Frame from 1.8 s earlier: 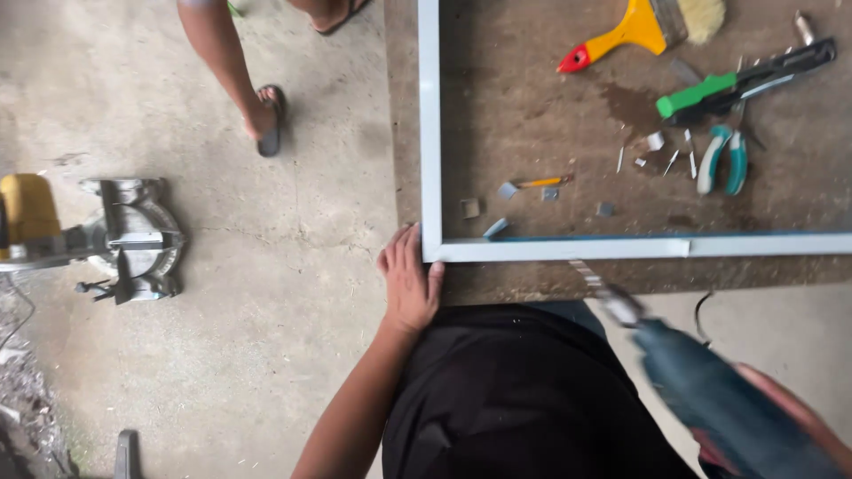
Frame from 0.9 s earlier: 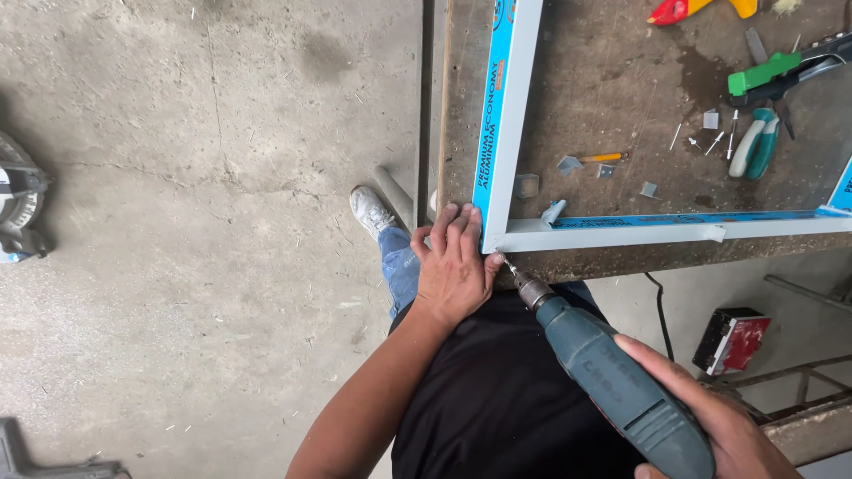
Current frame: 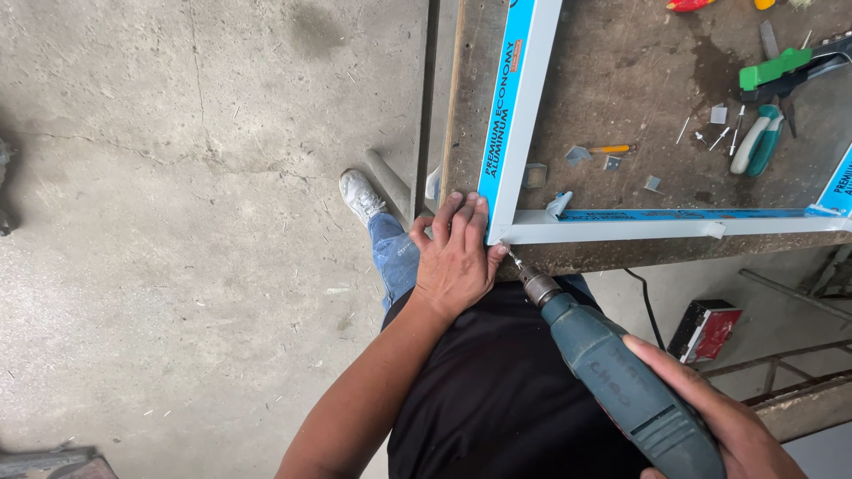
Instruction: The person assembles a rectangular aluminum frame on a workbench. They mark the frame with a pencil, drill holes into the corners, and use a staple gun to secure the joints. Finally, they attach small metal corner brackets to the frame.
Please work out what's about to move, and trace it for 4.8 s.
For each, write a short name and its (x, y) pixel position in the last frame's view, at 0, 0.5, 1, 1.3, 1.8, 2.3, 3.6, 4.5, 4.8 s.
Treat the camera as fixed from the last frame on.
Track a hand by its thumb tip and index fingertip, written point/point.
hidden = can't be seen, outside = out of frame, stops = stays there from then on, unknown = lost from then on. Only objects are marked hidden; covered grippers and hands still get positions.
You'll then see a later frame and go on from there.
teal electric drill: (626, 386) (628, 385) (627, 384) (623, 382) (629, 373) (626, 366) (624, 366) (619, 353) (653, 320)
left hand: (507, 244)/(480, 198) (509, 244)/(483, 200) (509, 244)/(484, 199) (508, 244)/(483, 200) (493, 240)/(484, 202) (479, 240)/(484, 203) stops
right hand: (626, 463)/(627, 333) (629, 454)/(631, 329) (621, 462)/(629, 328) (606, 449)/(616, 319) (621, 455)/(625, 308) (598, 440)/(618, 296) (612, 446)/(607, 302) (625, 429)/(597, 302) (695, 406)/(637, 259)

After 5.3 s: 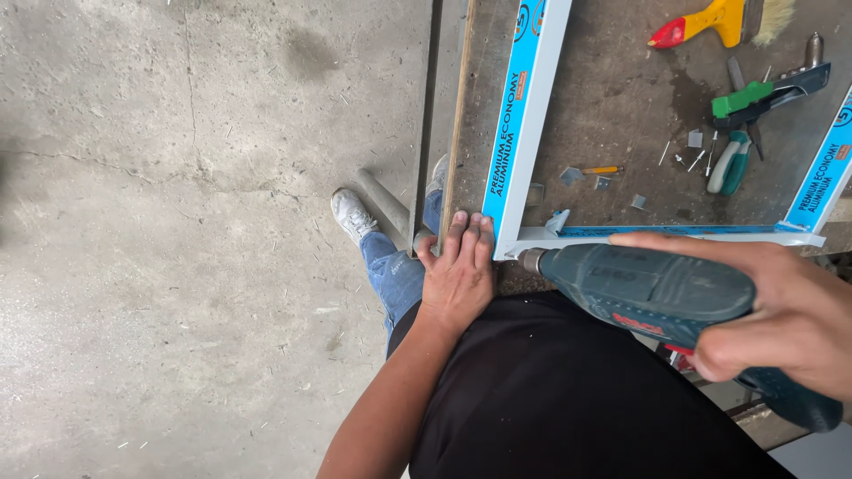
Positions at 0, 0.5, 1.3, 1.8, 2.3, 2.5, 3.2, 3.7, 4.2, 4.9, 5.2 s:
teal electric drill: (646, 293) (625, 348) (685, 382) (682, 375) (655, 367) (653, 366) (648, 368) (647, 367) (647, 364) (665, 354) (643, 364)
left hand: (480, 255)/(484, 220) (481, 253)/(485, 219) (665, 300)/(689, 325) (535, 257)/(495, 198) (520, 251)/(488, 202) (518, 251)/(489, 202) (516, 251)/(488, 204) (516, 251)/(488, 203) (526, 257)/(490, 204) stops
right hand: (714, 363)/(602, 259) (680, 423)/(601, 306) (725, 446)/(701, 365) (648, 418)/(624, 314) (644, 429)/(642, 311) (640, 431)/(637, 312) (640, 438)/(636, 315) (638, 441)/(634, 313) (638, 440)/(613, 293) (700, 371)/(644, 299) (683, 451)/(624, 301)

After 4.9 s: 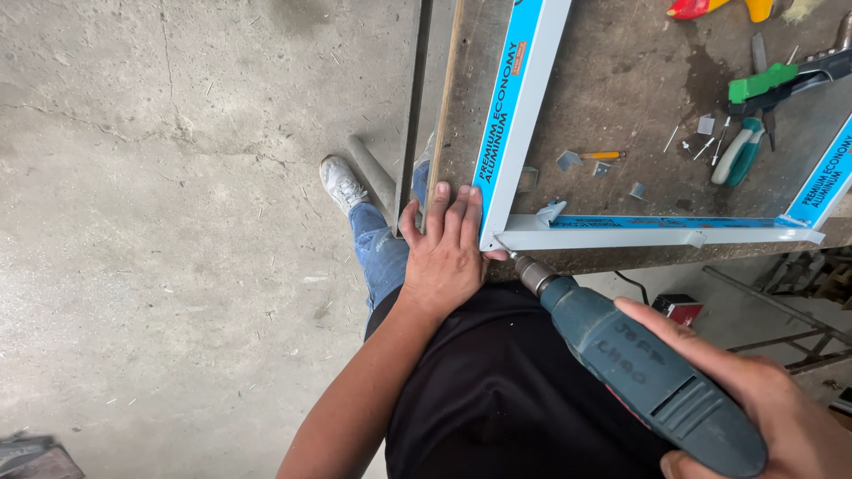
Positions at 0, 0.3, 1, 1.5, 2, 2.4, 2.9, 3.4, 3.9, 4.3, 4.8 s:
teal electric drill: (642, 369) (620, 373) (610, 390) (651, 368) (643, 364) (642, 364) (629, 367) (606, 340) (635, 301) (568, 337) (604, 306)
left hand: (507, 246)/(474, 190) (506, 248)/(471, 192) (505, 247)/(471, 190) (509, 251)/(473, 187) (508, 248)/(472, 188) (508, 247)/(472, 188) (510, 251)/(471, 189) (500, 244)/(470, 189) (506, 247)/(470, 189) (489, 244)/(470, 189) (499, 242)/(468, 187)
right hand: (675, 393)/(626, 307) (649, 466)/(605, 305) (632, 438)/(580, 344) (658, 453)/(642, 304) (661, 448)/(635, 302) (655, 445)/(631, 303) (655, 456)/(618, 306) (637, 436)/(594, 290) (660, 391)/(597, 255) (616, 432)/(538, 281) (647, 390)/(579, 259)

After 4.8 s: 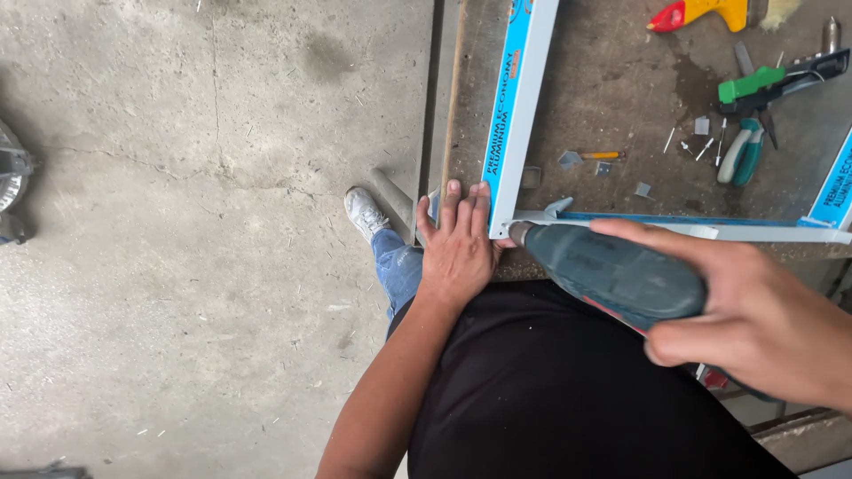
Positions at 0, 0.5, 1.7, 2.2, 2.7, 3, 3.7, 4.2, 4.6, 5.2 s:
teal electric drill: (612, 273) (738, 353) outside outside outside outside hidden hidden hidden hidden
green-handled rivet gun: (785, 81) (785, 81) (785, 81) (785, 81) (785, 81) (805, 69) outside (360, 354) (385, 418) (423, 392)
small silver blind rivet: (723, 129) hidden hidden hidden hidden hidden hidden (686, 134) (475, 290) (463, 336)
left hand: (514, 235)/(482, 185) (525, 231)/(485, 179) (662, 164)/(636, 138) (663, 181)/(649, 156) (756, 149)/(758, 116) (744, 104)/(788, 50) outside/(765, 187) (382, 422)/(369, 431) outside outside
right hand: (659, 344)/(585, 232) (772, 445)/(741, 305) outside unknown

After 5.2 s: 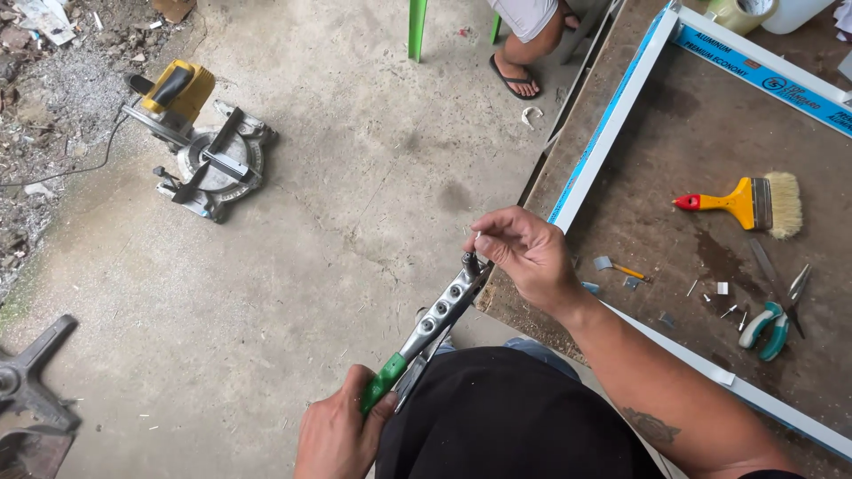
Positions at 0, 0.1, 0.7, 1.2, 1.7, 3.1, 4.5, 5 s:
green-handled rivet gun: (429, 329) (431, 324) (444, 318) (487, 330) (684, 313) outside (657, 347) (602, 328)
small metal corner bracket: (631, 282) (631, 282) (631, 282) (631, 282) hidden (634, 281) (537, 267) (532, 271)
small silver blind rivet: (477, 239) (478, 236) (498, 233) (551, 265) hidden outside (631, 277) (566, 270)
left hand: (394, 396)/(368, 398) (396, 391)/(369, 395) (404, 382)/(377, 379) (441, 387)/(414, 386) (624, 379)/(598, 373) (621, 281)/(637, 268) (523, 277)/(532, 252) (532, 274)/(538, 259)
right hand: (478, 244)/(474, 232) (478, 242)/(475, 228) (496, 236)/(494, 225) (554, 259)/(551, 262) (758, 219)/(752, 217) outside/(851, 339) (641, 364)/(629, 332) (585, 347)/(582, 317)

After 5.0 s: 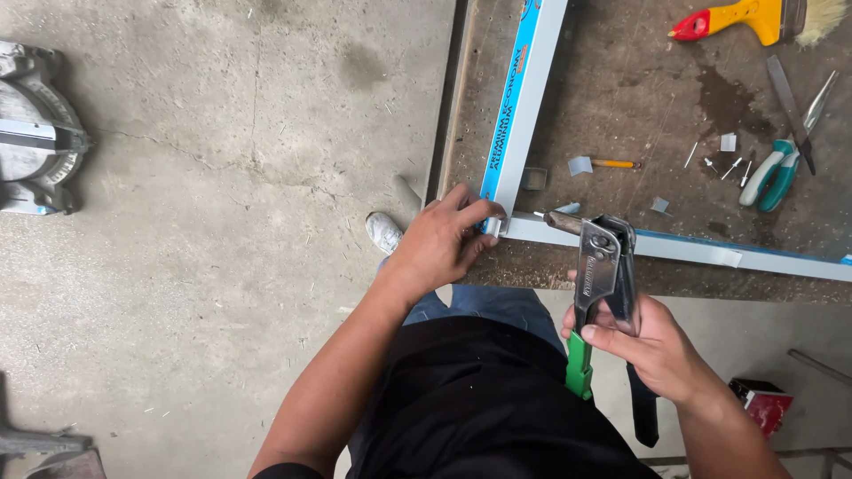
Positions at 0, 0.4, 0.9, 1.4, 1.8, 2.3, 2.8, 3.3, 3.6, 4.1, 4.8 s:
green-handled rivet gun: (603, 295) (586, 298) (575, 296) (570, 292) (573, 287) (572, 280) (577, 269) (579, 265) (569, 264) (564, 264) (571, 259)
small metal corner bracket: (493, 226) (491, 225) (489, 231) (478, 233) (466, 234) stops
small silver blind rivet: (539, 214) (518, 223) (507, 223) hidden hidden hidden hidden hidden hidden hidden hidden
left hand: (495, 239)/(499, 217) (494, 236)/(493, 219) (496, 240)/(493, 222) (495, 240)/(486, 227) stops
right hand: (586, 329)/(571, 276) (573, 335)/(565, 316) (547, 330)/(556, 319) (540, 328)/(554, 319) (580, 336)/(577, 318) (541, 300)/(564, 305) (556, 294)/(580, 301) (559, 286)/(584, 300) (543, 280)/(582, 295) (536, 279)/(575, 293) (534, 278)/(576, 285)

